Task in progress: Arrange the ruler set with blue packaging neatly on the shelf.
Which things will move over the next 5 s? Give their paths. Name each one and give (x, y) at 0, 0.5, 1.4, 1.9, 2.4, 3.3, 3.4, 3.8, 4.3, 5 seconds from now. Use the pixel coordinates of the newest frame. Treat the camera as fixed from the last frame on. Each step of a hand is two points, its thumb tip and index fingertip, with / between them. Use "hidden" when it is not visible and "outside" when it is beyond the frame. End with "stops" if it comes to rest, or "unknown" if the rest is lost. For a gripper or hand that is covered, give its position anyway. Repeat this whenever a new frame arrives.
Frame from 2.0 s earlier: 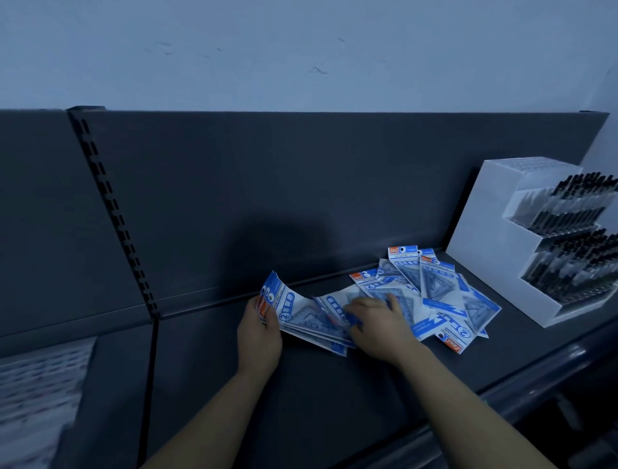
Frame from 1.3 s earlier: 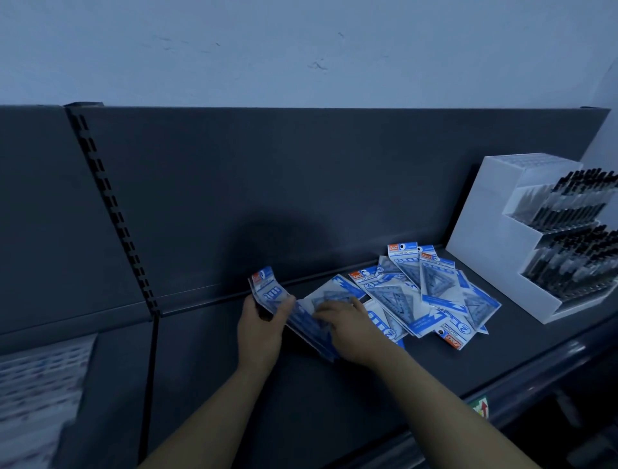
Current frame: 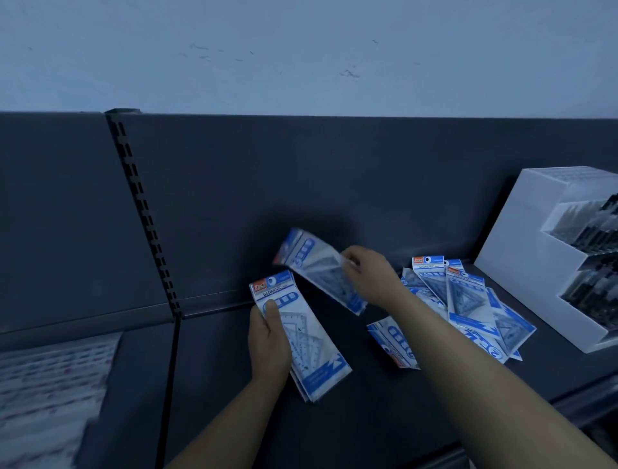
stack of blue ruler set packets: (301, 338) (305, 336) (382, 329) (372, 329) (383, 340) (370, 342) (369, 339) (370, 341) (380, 341) (327, 349)
blue ruler set packet: (322, 271) (304, 324) hidden hidden hidden hidden hidden hidden hidden hidden
blue ruler set packet: (468, 299) (468, 299) (456, 272) (409, 311) (393, 334) hidden hidden hidden hidden hidden
blue ruler set packet: (424, 316) (424, 316) (424, 316) (422, 320) (420, 323) (396, 312) (404, 309) (379, 328) hidden hidden
blue ruler set packet: (432, 277) (432, 277) (432, 277) (432, 277) (432, 277) (432, 277) (432, 277) (429, 281) (409, 271) (306, 321)
blue ruler set packet: hidden hidden hidden hidden hidden hidden hidden (433, 329) (433, 329) (412, 340)
left hand: (271, 299)/(281, 303) (294, 316)/(280, 301) (368, 310)/(375, 297) (378, 307)/(373, 294) (394, 318)/(352, 308) (375, 314)/(354, 304) (371, 311)/(349, 301) (370, 319)/(346, 309) (372, 317)/(353, 309) (317, 325)/(307, 317)
right hand: (349, 263)/(342, 266) (346, 309)/(345, 292) (476, 290)/(466, 278) (415, 322)/(426, 326) (410, 329)/(415, 295) (415, 302)/(411, 298) (422, 298)/(415, 294) (437, 293)/(442, 283) (449, 293)/(445, 281) (407, 345)/(400, 309)

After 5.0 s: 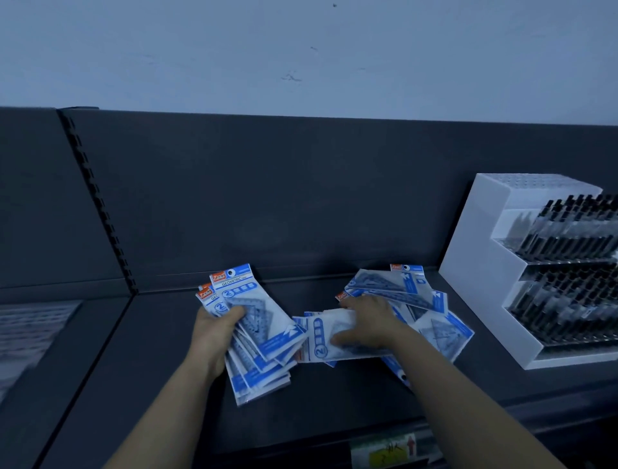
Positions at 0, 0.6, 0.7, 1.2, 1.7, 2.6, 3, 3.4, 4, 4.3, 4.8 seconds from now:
stack of blue ruler set packets: (253, 334) (274, 326) (280, 325) (281, 325) (280, 323) (269, 313) (273, 315) (304, 292) (274, 283) (218, 281) (127, 295)
loose pile of blue ruler set packets: (410, 314) (410, 314) (410, 314) (410, 314) (410, 314) (410, 314) (410, 314) (409, 318) (368, 322) (293, 329) (183, 346)
blue ruler set packet: (340, 336) (359, 278) (352, 272) (349, 278) (294, 312) hidden hidden hidden hidden hidden hidden
blue ruler set packet: hidden hidden hidden hidden (440, 349) (440, 349) (440, 349) (439, 357) (400, 373) (329, 373) (205, 395)
left hand: (245, 310)/(240, 303) (264, 307)/(259, 296) (271, 304)/(265, 294) (274, 304)/(261, 295) (272, 294)/(261, 287) (235, 321)/(229, 308) (264, 332)/(245, 307) (297, 311)/(280, 292) (270, 303)/(253, 287) (212, 302)/(198, 287) (112, 320)/(102, 304)
right hand: (331, 339)/(338, 306) (367, 265)/(366, 280) (366, 257)/(369, 278) (365, 263)/(366, 280) (285, 313)/(284, 293) (292, 324)/(308, 289) (295, 330)/(310, 278) (353, 291)/(377, 259) (352, 319)/(369, 294) (280, 330)/(305, 299) (156, 346)/(199, 309)

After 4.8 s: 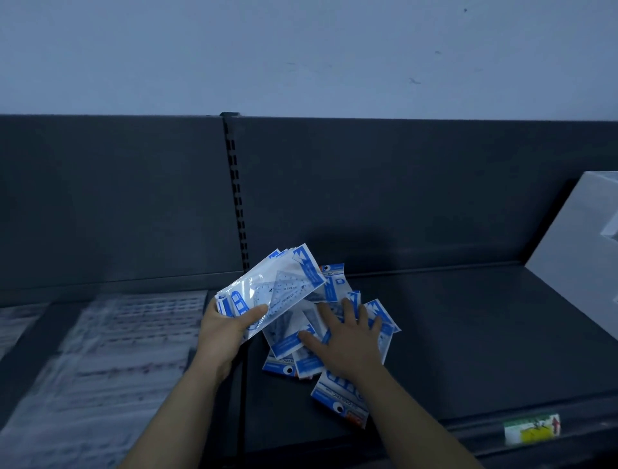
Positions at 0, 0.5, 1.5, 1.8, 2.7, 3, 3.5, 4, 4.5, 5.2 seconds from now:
stack of blue ruler set packets: (272, 287) (287, 287) (448, 280) (437, 285) (427, 275) (425, 273) (427, 276) (435, 284) (441, 289) (446, 290)
loose pile of blue ruler set packets: (328, 334) (305, 338) stops
blue ruler set packet: (351, 377) (324, 369) stops
left hand: (268, 309)/(248, 294) (275, 313)/(256, 292) (452, 292)/(430, 269) (436, 295)/(422, 270) (420, 284)/(406, 257) (420, 282)/(401, 256) (453, 283)/(426, 258) (467, 304)/(437, 276) (446, 307)/(426, 284) (277, 323)/(238, 332)
right hand: (301, 333)/(322, 300) (304, 297)/(324, 266) (482, 291)/(483, 275) (475, 296)/(476, 271) (466, 285)/(482, 240) (463, 284)/(477, 243) (457, 286)/(443, 258) (468, 303)/(456, 273) (482, 308)/(461, 279) (324, 315)/(317, 297)

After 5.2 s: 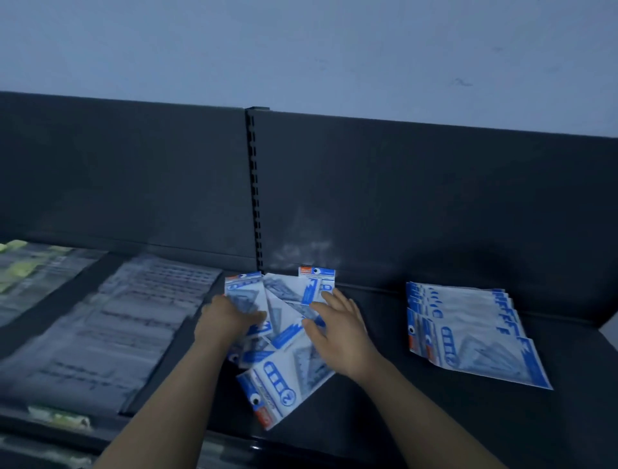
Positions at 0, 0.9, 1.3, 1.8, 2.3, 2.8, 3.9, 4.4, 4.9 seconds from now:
stack of blue ruler set packets: (247, 302) (209, 296) (224, 288) (210, 307) (211, 303) (241, 297) (232, 298) (233, 312) (204, 306)
blue ruler set packet: hidden (268, 283) (226, 287) hidden hidden hidden hidden hidden hidden
blue ruler set packet: hidden hidden (276, 288) (273, 289) (277, 256) (257, 295) hidden hidden hidden
blue ruler set packet: (292, 377) (292, 377) (292, 377) (292, 377) (292, 377) (292, 377) (292, 377) (299, 387) (295, 386)
left hand: (266, 313)/(233, 313) (207, 297)/(209, 288) (219, 291)/(217, 281) (200, 305)/(202, 292) (202, 304)/(207, 291) (240, 290)/(240, 281) (244, 297)/(238, 281) (226, 309)/(228, 297) (198, 302)/(202, 291)
right hand: (306, 317)/(309, 299) (278, 284)/(282, 278) (286, 281)/(291, 271) (277, 300)/(293, 286) (281, 270)/(285, 272) (261, 291)/(257, 296) (255, 290)/(263, 288) (296, 370)/(323, 313) (303, 363)/(309, 363)

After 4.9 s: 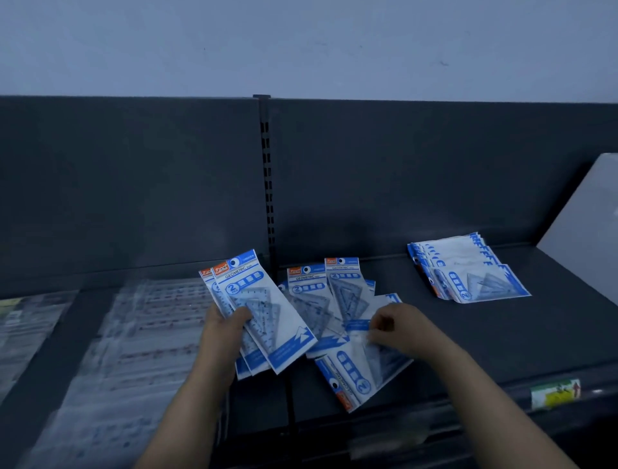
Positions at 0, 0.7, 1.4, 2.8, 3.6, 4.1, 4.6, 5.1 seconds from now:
stack of blue ruler set packets: (257, 313) (271, 324) (232, 324) (286, 313) (336, 314) (355, 354) (430, 314) (503, 281)
blue ruler set packet: (367, 358) (331, 332) (234, 322) hidden hidden hidden hidden hidden
blue ruler set packet: (315, 308) (315, 308) (314, 310) (295, 310) hidden hidden hidden hidden
blue ruler set packet: (348, 290) (348, 290) (348, 290) (353, 319) (357, 315) stops
left hand: (249, 312)/(250, 299) (261, 317)/(256, 301) (231, 321)/(224, 306) (286, 306)/(279, 295) (303, 323)/(279, 288) (329, 371)/(328, 344) (406, 329)/(398, 305) (487, 297)/(472, 276)
right hand: (366, 336)/(372, 334) (347, 304)/(354, 317) (318, 322)/(325, 306) (365, 311)/(373, 305) (373, 335)/(366, 319) (380, 369)/(392, 330) (458, 326)/(481, 272) (522, 286)/(525, 249)

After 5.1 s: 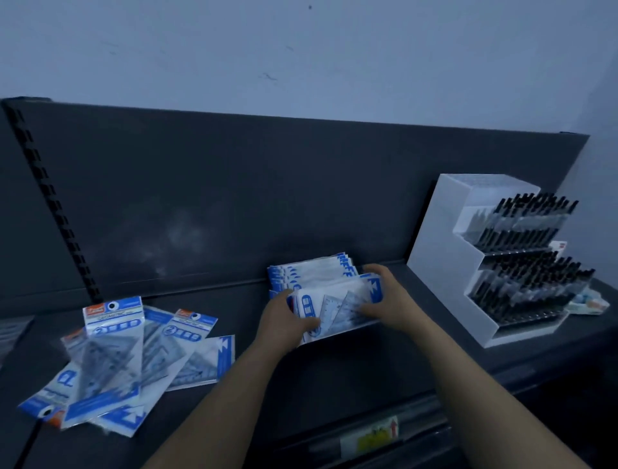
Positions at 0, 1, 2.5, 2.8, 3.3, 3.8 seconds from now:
stack of blue ruler set packets: (311, 272) (311, 272) (326, 298) (325, 300) (330, 301) (330, 301)
stack of blue ruler set packets: (336, 307) (338, 330) (346, 339) (338, 340) (353, 338) (353, 338)
left hand: (318, 326)/(307, 302) (341, 353)/(314, 316) (324, 323)/(289, 297) (267, 320)/(252, 309) (125, 360)/(83, 344) (68, 373)/(68, 363)
right hand: (356, 310)/(362, 270) (356, 340)/(344, 302) (358, 320)/(364, 297) (352, 311)/(353, 299) (176, 353)/(186, 334) (175, 350)/(176, 328)

